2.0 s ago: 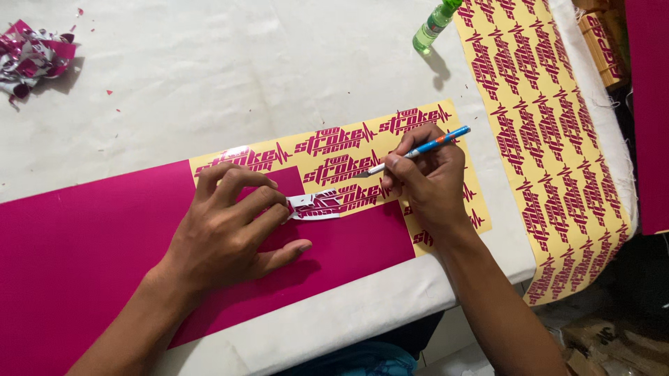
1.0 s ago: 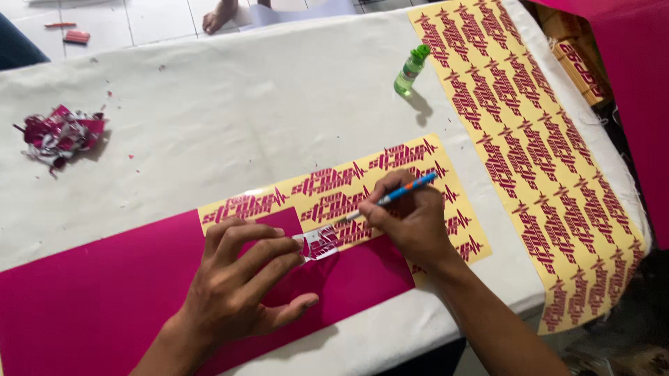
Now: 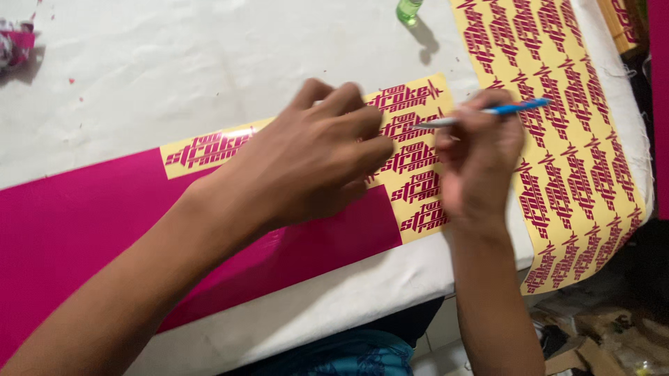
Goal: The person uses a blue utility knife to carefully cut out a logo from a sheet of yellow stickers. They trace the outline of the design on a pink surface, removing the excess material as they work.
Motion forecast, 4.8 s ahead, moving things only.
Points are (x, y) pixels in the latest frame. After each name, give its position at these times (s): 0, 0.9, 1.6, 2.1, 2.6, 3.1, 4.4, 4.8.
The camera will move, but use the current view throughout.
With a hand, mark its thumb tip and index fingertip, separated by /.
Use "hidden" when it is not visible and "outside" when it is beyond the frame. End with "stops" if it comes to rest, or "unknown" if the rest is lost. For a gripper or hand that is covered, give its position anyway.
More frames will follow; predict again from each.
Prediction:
blue craft knife: (481, 114) (464, 181) (460, 190) (460, 190) (473, 168) (445, 178) (344, 229) (342, 228)
pink and white vinyl strip with letter cutouts: (326, 180) (341, 173) (329, 184) (334, 182) (330, 182) stops
left hand: (373, 174)/(365, 162) (367, 135)/(375, 148) (373, 147)/(358, 157) (367, 156)/(368, 170) (373, 162)/(365, 166) (379, 166)/(373, 168) (368, 163)/(378, 173) (372, 158)/(375, 170)
right hand: (458, 107)/(476, 111) (443, 178)/(459, 179) (440, 183)/(459, 186) (437, 182)/(458, 188) (450, 157)/(473, 160) (407, 174)/(423, 171) (331, 210)/(334, 205) (335, 209)/(331, 206)

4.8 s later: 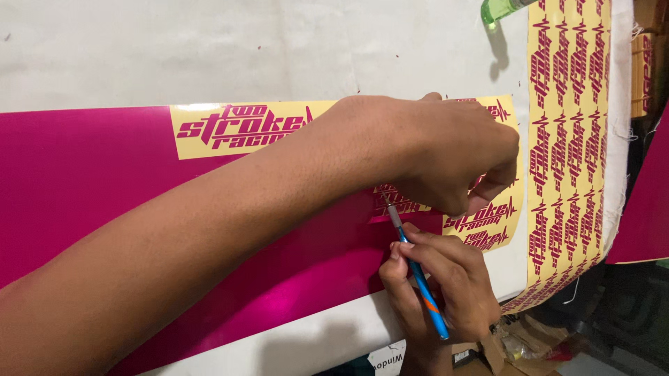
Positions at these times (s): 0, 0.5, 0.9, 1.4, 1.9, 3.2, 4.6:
left hand: (461, 192)/(462, 207) (458, 191)/(468, 211) (444, 178)/(457, 207) (450, 180)/(463, 206) (451, 179)/(467, 206) (455, 185)/(466, 208) (454, 188)/(460, 210)
right hand: (403, 243)/(405, 241) (399, 239)/(402, 237) (409, 240)/(416, 246) (410, 237)/(413, 241) (411, 236)/(415, 239) stops

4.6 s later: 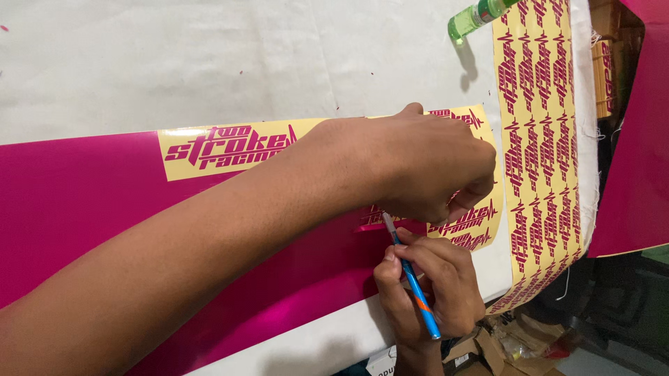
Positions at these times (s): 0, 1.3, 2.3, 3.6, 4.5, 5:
blue craft knife: (410, 275) (412, 277) (412, 283) (507, 263) (509, 177) (471, 172)
pink and white vinyl strip with letter cutouts: (375, 218) (375, 222) (377, 220) (384, 218) (371, 220) (414, 194)
left hand: (430, 194)/(436, 215) (437, 200)/(445, 217) (434, 193)/(445, 217) (440, 199)/(446, 218) (445, 205)/(433, 210) (419, 194)/(378, 203)
right hand: (396, 249)/(400, 245) (402, 250)/(403, 253) (402, 257)/(403, 257) (504, 261)/(514, 256) (481, 181)/(488, 169) (453, 168)/(467, 166)

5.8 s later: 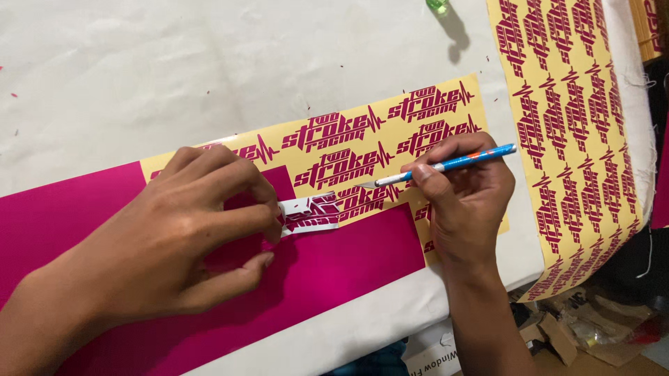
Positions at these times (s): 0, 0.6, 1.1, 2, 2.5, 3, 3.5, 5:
blue craft knife: (437, 168) (416, 185) (368, 221) (332, 224) (469, 242) (389, 247) (392, 247) (396, 235)
pink and white vinyl strip with letter cutouts: (309, 213) (298, 215) (294, 218) (289, 220) (291, 220) (288, 222) stops
left hand: (273, 259)/(275, 236) (275, 275)/(256, 247) (274, 281)/(255, 249) (274, 282)/(251, 247) (275, 286)/(252, 250) (273, 285)/(245, 254) stops
right hand: (417, 164)/(437, 159) (391, 184)/(414, 178) (363, 245)/(377, 236) (343, 244)/(351, 229) (458, 246)/(495, 238) (380, 245)/(400, 248) (387, 245)/(407, 250) (397, 231)/(417, 233)

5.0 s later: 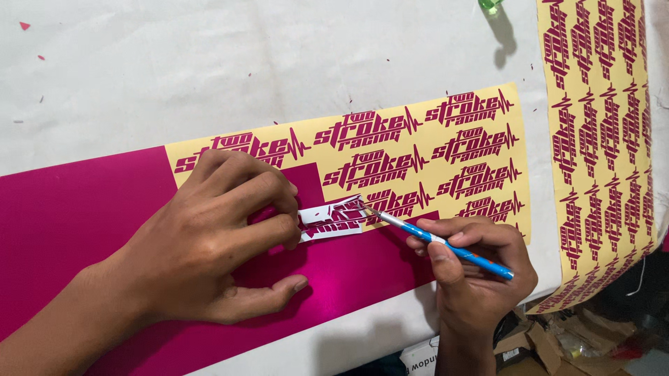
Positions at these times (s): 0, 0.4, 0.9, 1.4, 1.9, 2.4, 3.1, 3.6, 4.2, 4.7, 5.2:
blue craft knife: (436, 241) (435, 242) (433, 243) (433, 243) (432, 247) (431, 250) (440, 249) (423, 247) (425, 253) (430, 248) (429, 245)
right hand: (437, 238)/(457, 241) (436, 237)/(453, 240) (432, 238)/(450, 242) (433, 238)/(451, 241) (431, 243)/(449, 241) (429, 244)/(448, 243) (440, 240)/(458, 243) (421, 244)/(438, 243) (421, 247)/(440, 245) (429, 244)/(446, 243) (432, 241)/(447, 243)

